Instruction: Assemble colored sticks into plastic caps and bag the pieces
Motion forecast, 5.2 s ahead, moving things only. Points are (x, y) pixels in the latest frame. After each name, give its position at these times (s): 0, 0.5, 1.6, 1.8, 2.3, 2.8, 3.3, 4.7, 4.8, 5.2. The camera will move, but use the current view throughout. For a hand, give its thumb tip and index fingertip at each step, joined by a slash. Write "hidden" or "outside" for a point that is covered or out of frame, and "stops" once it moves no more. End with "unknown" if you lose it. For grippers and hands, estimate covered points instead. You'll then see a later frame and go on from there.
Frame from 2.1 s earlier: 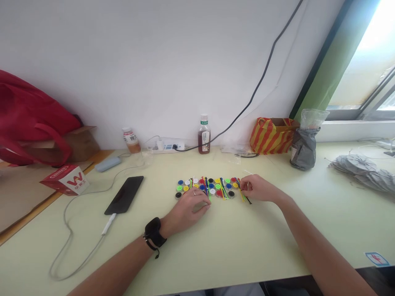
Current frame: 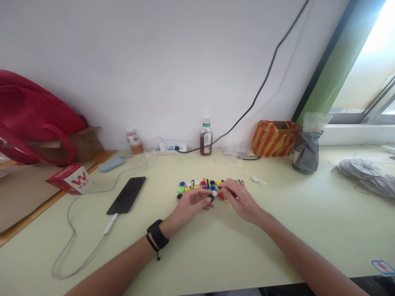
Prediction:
black plastic stick: (225, 188) (215, 192) (207, 201) (208, 202) (210, 204) (215, 204) (213, 204) (233, 186) (243, 178) (253, 185)
black plastic cap: (211, 197) (210, 195) (210, 199) (210, 200) (211, 204) (213, 200) (212, 197) (231, 187) (240, 178) (254, 185)
left hand: (214, 199)/(214, 195) (215, 205)/(213, 194) (211, 203)/(212, 196) (211, 205)/(212, 200) (212, 208)/(210, 207) (213, 205)/(213, 199) (212, 202)/(209, 196) (210, 198)/(209, 195) (210, 199)/(209, 198) (211, 202)/(211, 204)
right hand: (224, 190)/(220, 194) (222, 194)/(214, 193) (219, 200)/(218, 198) (219, 200)/(218, 199) (219, 202)/(217, 198) (221, 191)/(218, 186) (220, 199)/(224, 214) (230, 185)/(236, 191) (240, 180)/(246, 185) (254, 186)/(257, 191)

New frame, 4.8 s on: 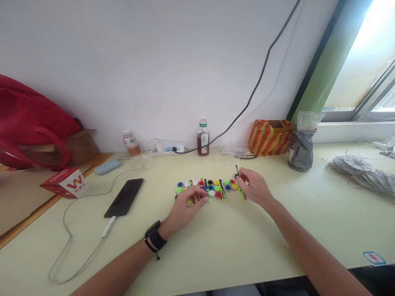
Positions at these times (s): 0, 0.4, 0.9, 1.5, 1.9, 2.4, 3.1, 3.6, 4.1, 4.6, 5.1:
black plastic stick: (239, 176) (249, 183) stops
black plastic cap: (237, 177) (251, 184) hidden hidden hidden hidden (247, 182) stops
blue plastic stick: (243, 195) (243, 195) (239, 186) (238, 175) (230, 172) (224, 175) (212, 174) (206, 176) (200, 194) (201, 199) (201, 203)
blue plastic cap: (228, 187) (228, 187) (228, 187) (228, 187) (228, 187) (228, 187) (221, 190) (209, 197) (206, 194) (207, 198) (208, 203)
left hand: (208, 198)/(207, 197) (209, 202)/(209, 203) (209, 204)/(209, 206) (209, 206)/(210, 208) (209, 206)/(210, 208) (209, 207)/(211, 209) (211, 202)/(213, 194) (210, 200)/(210, 194) (210, 202)/(209, 190) (210, 204)/(210, 198) (211, 208)/(208, 206)
right hand: (237, 179)/(243, 183) (251, 185)/(254, 189) (244, 191)/(247, 194) (243, 183)/(245, 187) (235, 183)/(230, 184) (231, 188)/(223, 184) (222, 193)/(216, 190) (220, 194)/(213, 196) (217, 199)/(209, 198) stops

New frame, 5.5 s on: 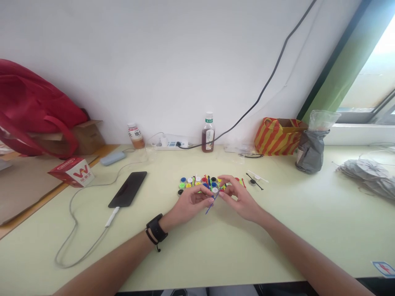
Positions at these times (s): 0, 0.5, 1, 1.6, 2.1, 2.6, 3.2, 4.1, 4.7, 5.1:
blue plastic stick: (212, 203) (212, 202) (214, 201) (232, 181) (252, 178) hidden hidden hidden hidden (254, 184)
blue plastic cap: (211, 198) (210, 195) (212, 197) (231, 182) (255, 181) hidden hidden hidden hidden (252, 184)
yellow plastic stick: (243, 192) (243, 192) (243, 192) (243, 192) (243, 192) (243, 192) (243, 185) (243, 187) (237, 190) (226, 202)
yellow plastic cap: (238, 185) (238, 185) (238, 185) (238, 185) (238, 185) (238, 185) (238, 185) (238, 185) (233, 188) (214, 200)
left hand: (214, 202)/(213, 199) (210, 197)/(208, 191) (212, 204)/(208, 196) (215, 205)/(213, 194) (213, 202)/(211, 203) (213, 202)/(212, 205) (214, 204)/(212, 207) (214, 204)/(212, 208) (215, 200)/(217, 196) (217, 205)/(220, 199)
right hand: (222, 193)/(218, 181) (219, 203)/(224, 215) (215, 202)/(217, 205) (231, 180)/(236, 188) (253, 182)/(255, 183) (246, 191)/(245, 194) (246, 182)/(249, 183) (240, 187)/(240, 187) (233, 190)/(232, 191) (219, 203)/(220, 205)

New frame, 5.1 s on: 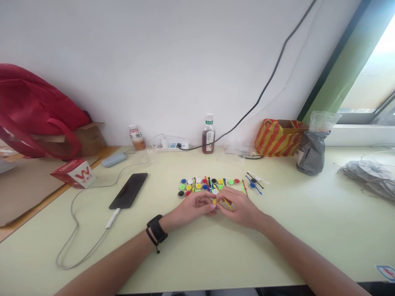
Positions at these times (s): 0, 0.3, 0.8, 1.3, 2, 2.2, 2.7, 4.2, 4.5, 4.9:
yellow plastic stick: (226, 203) (225, 202) (228, 188) (222, 185) (209, 203) (208, 205) (210, 208) (217, 207) (224, 196) (255, 190)
yellow plastic cap: (215, 201) (215, 202) (215, 203) (213, 197) (214, 202) (214, 202) (214, 205) (215, 200) (223, 196) (256, 190)
left hand: (217, 207)/(220, 200) (218, 208)/(220, 205) (217, 207)/(219, 203) (215, 205)/(215, 194) (217, 207)/(220, 203) (216, 209)/(219, 201) (216, 212)/(218, 208) (213, 205)/(213, 199) (215, 204)/(216, 194) (213, 201)/(213, 201)
right hand: (219, 204)/(220, 207) (221, 204)/(215, 203) (230, 188)/(220, 185) (227, 189)/(216, 186) (218, 209)/(210, 197) (219, 206)/(213, 194) (220, 205)/(212, 195) (216, 203)/(220, 208) (225, 197)/(228, 201) (256, 192)/(260, 195)

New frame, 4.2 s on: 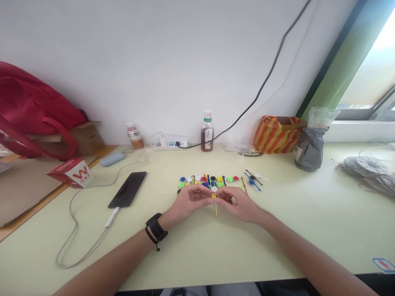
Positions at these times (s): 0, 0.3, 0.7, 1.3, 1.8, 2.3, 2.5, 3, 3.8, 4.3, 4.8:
yellow plastic stick: (216, 204) (223, 193) (254, 187) hidden hidden hidden hidden hidden hidden hidden hidden
yellow plastic cap: (214, 197) (222, 193) (255, 187) hidden hidden hidden hidden hidden hidden hidden hidden
left hand: (212, 203)/(212, 196) (214, 201)/(215, 192) (212, 198)/(212, 198) (212, 200)/(212, 200) (213, 201)/(213, 201) (214, 202)/(214, 203) (214, 203)/(214, 204) (214, 204)/(214, 205) (215, 205)/(215, 208) stops
right hand: (215, 201)/(219, 205) (224, 194)/(227, 198) (254, 189)/(259, 192) (251, 191)/(248, 193) (243, 182)/(245, 184) (242, 189)/(234, 183) (242, 187)/(235, 183) (243, 189)/(237, 186) (243, 189)/(239, 187) (243, 185)/(241, 188) (242, 184)/(236, 182)

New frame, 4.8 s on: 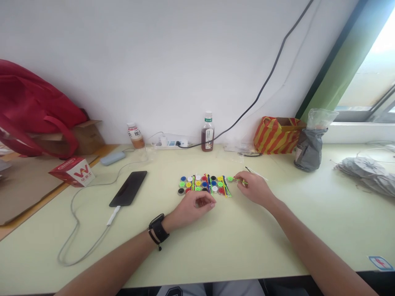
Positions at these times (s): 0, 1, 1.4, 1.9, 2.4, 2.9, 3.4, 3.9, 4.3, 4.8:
green plastic stick: (241, 183) (240, 195) (220, 202) (229, 211) (223, 191) (224, 195) (219, 197) (217, 201) (215, 206) (214, 198)
green plastic cap: (230, 178) (236, 204) (230, 214) (224, 217) (211, 211) (214, 199) (213, 200) (213, 202) (216, 200) (214, 195)
left hand: (216, 206)/(216, 208) (216, 207)/(216, 208) (221, 225)/(220, 209) (220, 229)/(221, 211) (219, 219)/(213, 211) (215, 208)/(218, 195) (217, 205)/(218, 200) (217, 207)/(219, 203) (217, 203)/(218, 200) (213, 196)/(212, 191)
right hand: (242, 184)/(236, 181) (244, 193)/(248, 198) (229, 203)/(221, 205) (227, 222)/(236, 220) (225, 191)/(225, 199) (220, 200)/(221, 200) (217, 200)/(218, 199) (220, 196)/(220, 196) (222, 190)/(221, 191) (222, 194)/(224, 206)

